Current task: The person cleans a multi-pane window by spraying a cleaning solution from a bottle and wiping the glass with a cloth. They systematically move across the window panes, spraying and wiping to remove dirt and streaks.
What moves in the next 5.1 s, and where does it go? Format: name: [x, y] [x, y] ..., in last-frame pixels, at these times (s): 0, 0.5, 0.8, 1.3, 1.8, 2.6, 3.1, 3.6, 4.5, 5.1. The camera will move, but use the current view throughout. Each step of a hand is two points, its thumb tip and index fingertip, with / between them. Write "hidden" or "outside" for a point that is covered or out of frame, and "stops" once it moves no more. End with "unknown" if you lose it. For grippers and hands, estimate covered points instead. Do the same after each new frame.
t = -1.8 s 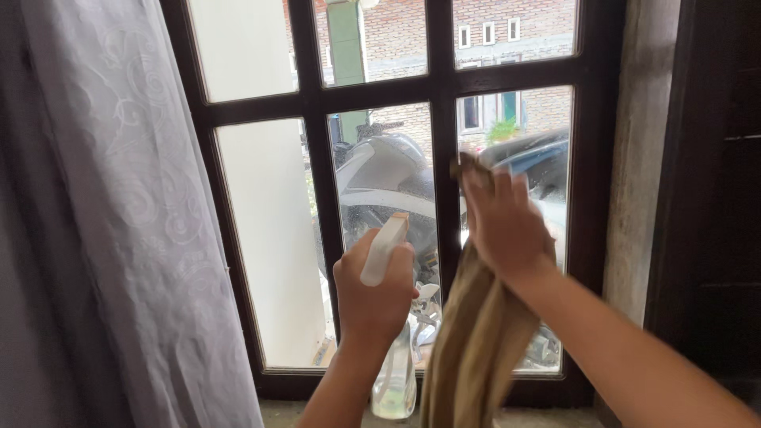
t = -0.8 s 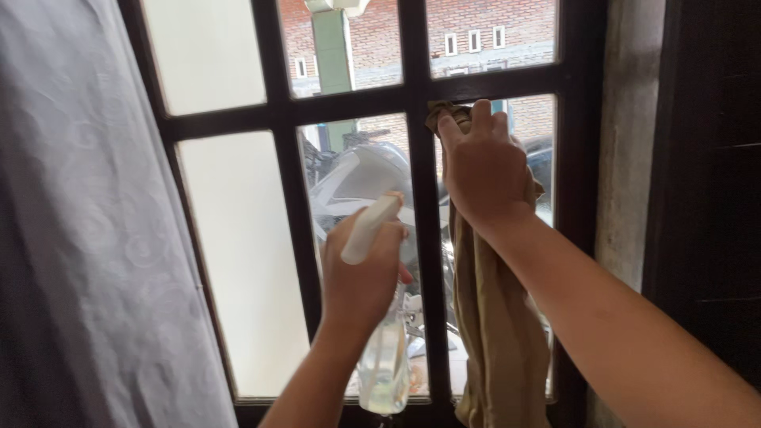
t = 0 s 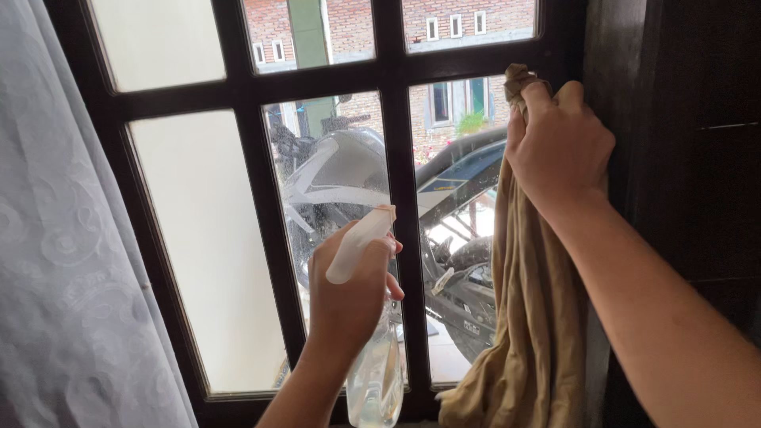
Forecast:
clear spray bottle with white trigger: [372, 323] [368, 331] [361, 335] [368, 340] [364, 340] [374, 346] [388, 353] [387, 347] [379, 364] [411, 330]
khaki cleaning cloth: [537, 267] [531, 318] [518, 310] [517, 284] [507, 271] [494, 361] [508, 324] [497, 330] [512, 407] [519, 353]
left hand: [384, 239]/[398, 225] [382, 248]/[394, 232] [374, 249]/[388, 246] [382, 261]/[396, 259] [379, 258]/[393, 243] [386, 271]/[400, 261] [401, 276]/[413, 254] [401, 275]/[414, 260] [395, 285]/[408, 270] [422, 257]/[435, 244]
right hand: [514, 110]/[531, 94] [516, 182]/[527, 172] [482, 193]/[492, 183] [452, 143]/[463, 132] [436, 131]/[454, 116] [437, 262]/[456, 250] [447, 189]/[467, 179] [462, 199]/[482, 190] [509, 299]/[519, 289] [501, 226]/[517, 217]

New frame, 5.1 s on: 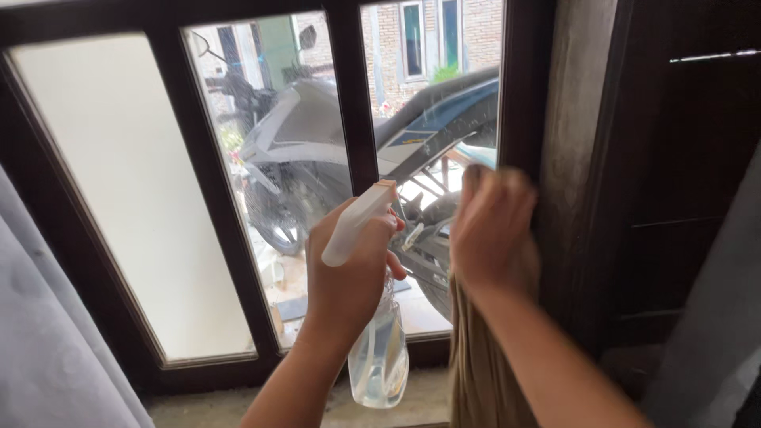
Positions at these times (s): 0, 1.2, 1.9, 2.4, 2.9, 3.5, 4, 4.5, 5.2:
clear spray bottle with white trigger: [373, 300] [351, 296] [324, 292] [335, 302] [328, 300] [273, 310] [225, 298] [175, 299] outside
khaki cleaning cloth: [487, 315] [462, 295] [442, 221] [452, 326] [446, 265] [451, 221] [416, 269] [353, 320] [337, 273]
grey patterned curtain: [38, 297] [38, 297] [38, 297] [38, 297] [38, 297] [38, 297] [38, 297] [38, 297] outside
left hand: [384, 219]/[399, 205] [356, 209]/[371, 190] [325, 205]/[345, 182] [342, 213]/[358, 193] [330, 216]/[349, 205] [274, 213]/[297, 197] [227, 196]/[257, 178] [184, 196]/[192, 202] outside
right hand: [472, 184]/[488, 173] [420, 233]/[427, 192] [384, 98]/[410, 62] [404, 277]/[399, 247] [428, 154]/[456, 114] [400, 89]/[413, 40] [366, 195]/[364, 164] [330, 277]/[333, 240] [292, 208]/[275, 174]

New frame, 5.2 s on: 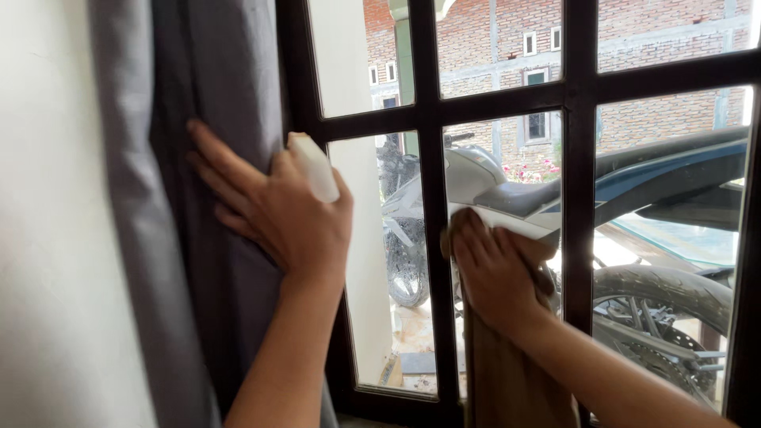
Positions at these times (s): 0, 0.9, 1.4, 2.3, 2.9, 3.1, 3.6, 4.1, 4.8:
clear spray bottle with white trigger: [314, 232] [312, 244] [309, 246] [311, 245] [322, 253] [330, 251] [338, 257] [336, 258] [351, 259]
khaki cleaning cloth: [509, 333] [494, 280] [532, 279] [518, 344] [528, 359] outside [536, 395] [524, 313] [532, 349]
grey patterned curtain: [208, 220] [246, 194] [231, 192] [235, 195] [245, 207] [249, 215] [261, 218] [260, 220] [275, 227]
left hand: [324, 176]/[306, 179] [306, 181]/[308, 193] [305, 178]/[307, 190] [308, 180]/[307, 188] [323, 188]/[316, 194] [334, 186]/[323, 191] [340, 193]/[332, 197] [341, 194]/[332, 194] [354, 198]/[344, 198]
right hand: [469, 264]/[459, 233] [458, 174]/[459, 135] [528, 155]/[549, 116] [475, 250]/[472, 218] [485, 251]/[483, 231] [490, 369]/[467, 349] [509, 284]/[523, 252] [495, 183]/[506, 147] [499, 234]/[482, 214]

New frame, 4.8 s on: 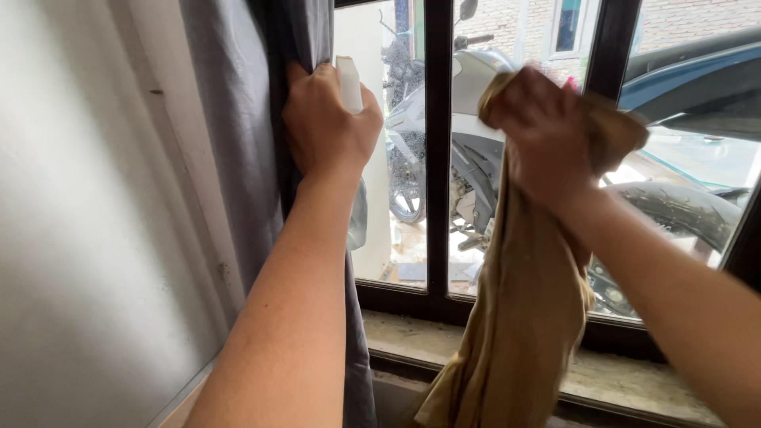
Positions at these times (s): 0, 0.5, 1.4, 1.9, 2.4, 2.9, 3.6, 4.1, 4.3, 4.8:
clear spray bottle with white trigger: [353, 160] [356, 166] [358, 167] [367, 170] [366, 171] [363, 172] [337, 170] [331, 166] stops
khaki cleaning cloth: [533, 256] [531, 298] [515, 236] [522, 248] [527, 342] [528, 273] [456, 224] [461, 207] [423, 225] [445, 190]
grey patterned curtain: [268, 125] [268, 127] [269, 126] [276, 127] [275, 130] [274, 131] [263, 118] [257, 110] [249, 114] [256, 103]
left hand: [356, 88]/[345, 88] [359, 90]/[346, 90] [361, 99]/[351, 97] [372, 97]/[361, 97] [375, 104]/[361, 100] [369, 105]/[360, 106] [339, 91]/[337, 98] [328, 83]/[328, 96] [322, 80]/[323, 86] [323, 81]/[326, 98]
right hand: [513, 139]/[497, 117] [528, 194]/[509, 168] [479, 93]/[486, 50] [499, 113]/[511, 89] [480, 283]/[454, 264] [543, 151]/[558, 111] [426, 115]/[413, 72] [452, 84]/[442, 48] [404, 119]/[396, 73] [386, 54]/[368, 31]

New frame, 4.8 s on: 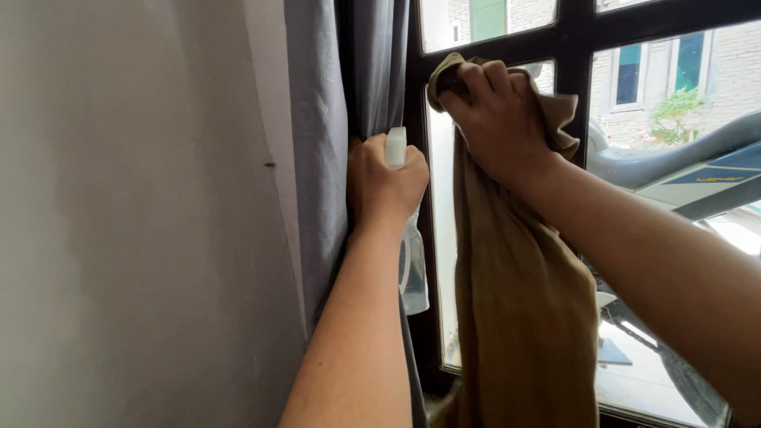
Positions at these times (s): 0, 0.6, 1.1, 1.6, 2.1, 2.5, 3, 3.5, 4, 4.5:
khaki cleaning cloth: [521, 256] [480, 284] [519, 241] [503, 375] [497, 361] [489, 258] [484, 380] [483, 372] [478, 278] [486, 288]
right hand: [461, 127]/[445, 108] [453, 165]/[444, 137] [522, 107]/[528, 88] [522, 314]/[508, 290] [466, 289]/[459, 279] [460, 135]/[438, 108] [461, 329]/[454, 301] [442, 307]/[459, 277] [473, 167]/[458, 145] [479, 174]/[469, 149]

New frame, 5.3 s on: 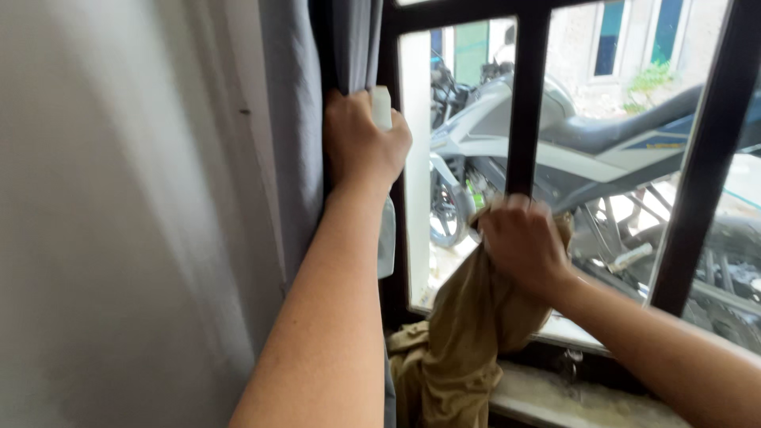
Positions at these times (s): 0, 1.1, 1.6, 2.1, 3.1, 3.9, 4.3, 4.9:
clear spray bottle with white trigger: [383, 185] [380, 183] [384, 178] [379, 181] [373, 190] [363, 183] [374, 232] outside
khaki cleaning cloth: [470, 315] [469, 274] [455, 330] [459, 221] [461, 290] [438, 306] [443, 297] [703, 286]
grey patterned curtain: [321, 131] [315, 125] [319, 126] [310, 124] [302, 134] [288, 130] [314, 163] [338, 198]
left hand: [387, 108]/[382, 113] [384, 108]/[382, 116] [389, 103]/[386, 106] [382, 113]/[383, 122] [376, 115]/[376, 121] [368, 112]/[362, 112] [382, 171]/[371, 162] [708, 318]/[663, 259]
right hand: [499, 228]/[503, 224] [461, 169]/[443, 149] [456, 274]/[453, 238] [441, 106]/[435, 59] [460, 209]/[461, 171] [421, 231]/[406, 206] [453, 225]/[444, 194] [673, 38]/[634, 20]

